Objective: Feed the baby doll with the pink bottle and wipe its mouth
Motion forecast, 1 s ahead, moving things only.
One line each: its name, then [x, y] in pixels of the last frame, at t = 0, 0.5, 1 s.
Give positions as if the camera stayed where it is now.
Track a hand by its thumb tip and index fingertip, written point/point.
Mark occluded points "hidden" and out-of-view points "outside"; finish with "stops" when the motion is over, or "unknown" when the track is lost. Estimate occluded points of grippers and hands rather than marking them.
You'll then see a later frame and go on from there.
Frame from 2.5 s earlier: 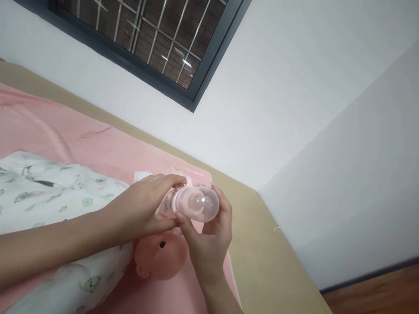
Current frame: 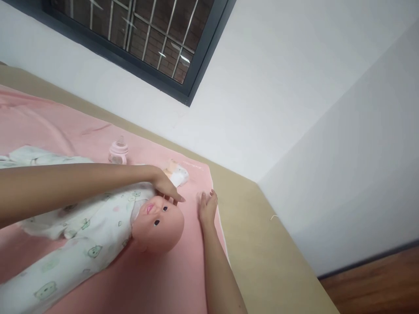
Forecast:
baby doll in white pajamas: [92, 220] [96, 221] [89, 210]
left hand: [184, 208]/[173, 214] [191, 213]/[173, 225] [192, 186]/[180, 205]
right hand: [205, 194]/[212, 190] [196, 193]/[191, 191] unknown

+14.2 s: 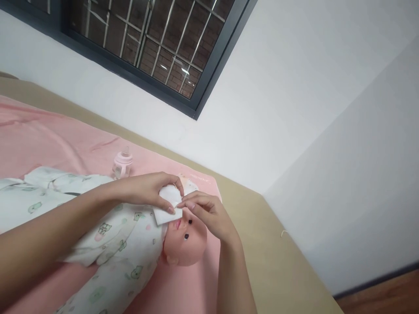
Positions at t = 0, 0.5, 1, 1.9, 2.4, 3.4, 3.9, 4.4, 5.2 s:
white folded wipe: [168, 205] [166, 213] [167, 218] [168, 214] [169, 213] [175, 218] [176, 216] [166, 216] [167, 215]
left hand: [177, 211]/[183, 196] [172, 217]/[172, 215] [174, 225]/[175, 221] [170, 214]/[174, 217] [173, 214]/[177, 216] [178, 220]/[182, 222] [178, 216]/[182, 218] [171, 216]/[176, 221] [170, 217]/[174, 219]
right hand: [187, 203]/[176, 207] [203, 195]/[198, 194] [198, 203]/[196, 198] stops

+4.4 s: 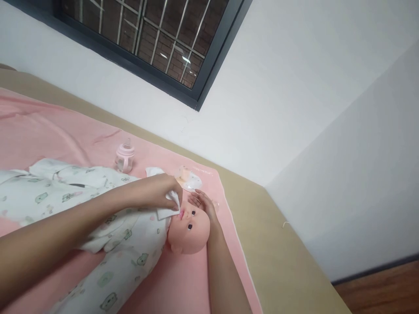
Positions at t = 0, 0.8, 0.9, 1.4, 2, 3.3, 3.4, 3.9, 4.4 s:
white folded wipe: [170, 207] [170, 206] [171, 206] [175, 203] [178, 209] [174, 186] [180, 182] [192, 165] [172, 171]
left hand: [174, 207]/[179, 212] [173, 208]/[178, 210] [174, 207]/[178, 209] [179, 203]/[181, 205] [183, 210]/[185, 213] [180, 180]/[183, 172] [176, 170]/[179, 161] [135, 126]/[137, 126] [130, 136]/[129, 132]
right hand: [199, 195]/[197, 191] [199, 195]/[197, 191] [198, 195]/[197, 191] [199, 195]/[197, 191] [199, 195]/[197, 191] [184, 189]/[178, 191] [189, 184]/[187, 187] [194, 171]/[195, 168] [195, 177]/[194, 176]

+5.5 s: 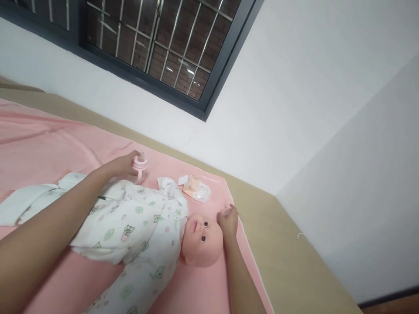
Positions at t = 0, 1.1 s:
pink baby bottle: [138, 167] [196, 193]
clear bottle cap: [227, 210] [232, 193]
left hand: [138, 173]/[140, 161] [192, 204]/[202, 171]
right hand: [221, 214]/[230, 205] [223, 197]/[239, 180]

